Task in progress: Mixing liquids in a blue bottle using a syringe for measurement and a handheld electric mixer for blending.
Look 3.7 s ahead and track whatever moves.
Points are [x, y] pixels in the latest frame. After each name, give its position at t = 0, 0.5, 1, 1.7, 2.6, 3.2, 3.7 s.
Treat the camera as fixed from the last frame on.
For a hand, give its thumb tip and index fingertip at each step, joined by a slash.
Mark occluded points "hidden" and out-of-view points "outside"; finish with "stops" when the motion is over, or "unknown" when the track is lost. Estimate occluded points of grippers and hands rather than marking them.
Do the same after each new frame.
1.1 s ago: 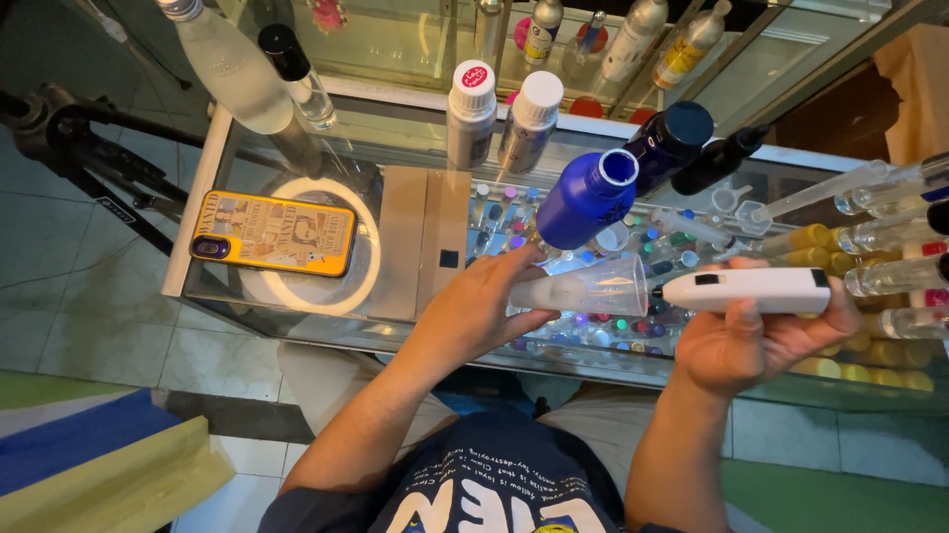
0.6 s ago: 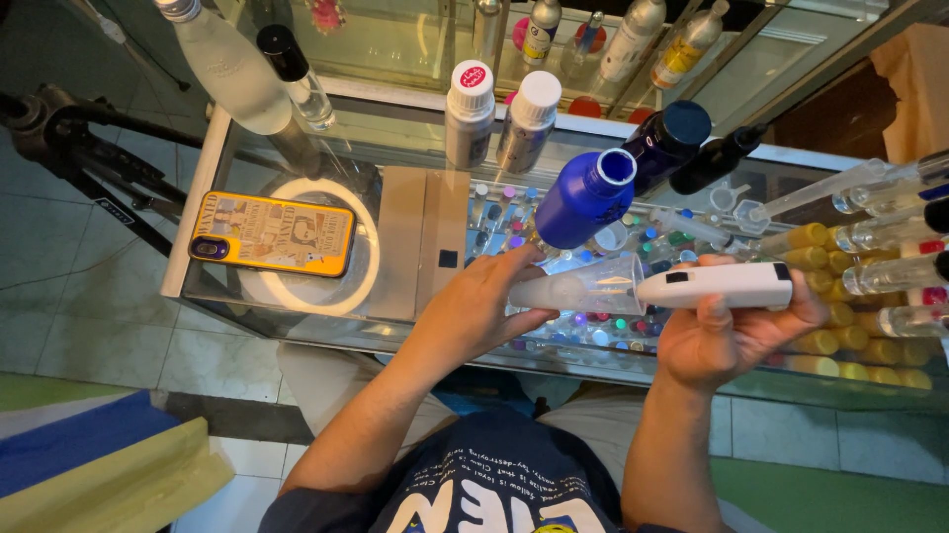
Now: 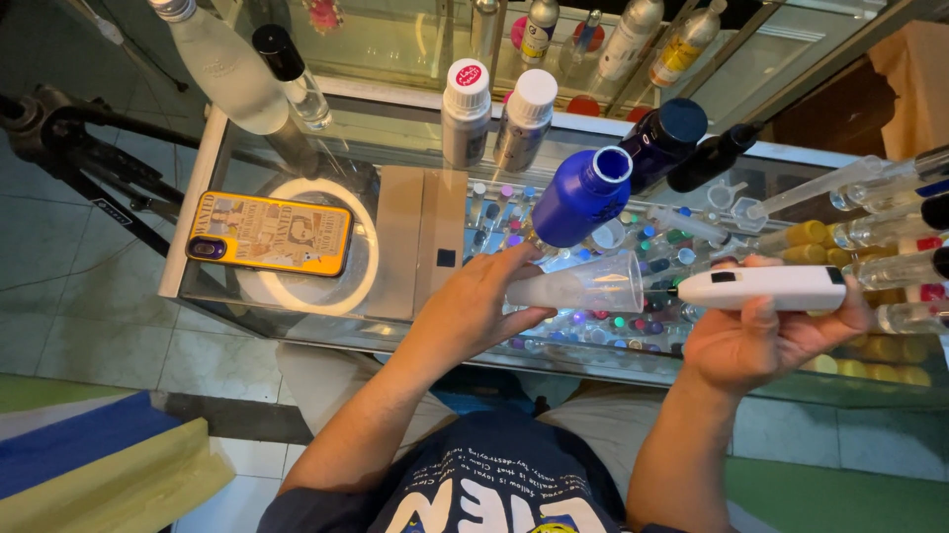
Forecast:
white handheld electric mixer: [761, 287] [717, 284] [730, 285] [733, 284] [754, 289] [725, 284] [720, 283]
left hand: [547, 315]/[538, 253] [547, 317]/[538, 253] [547, 315]/[546, 278] [551, 315]/[546, 279] [548, 318]/[531, 272] stops
right hand: [765, 295]/[840, 292] [724, 293]/[792, 289] [738, 293]/[808, 292] [741, 293]/[810, 290] [758, 295]/[831, 295] [734, 293]/[801, 288] [731, 293]/[796, 290]

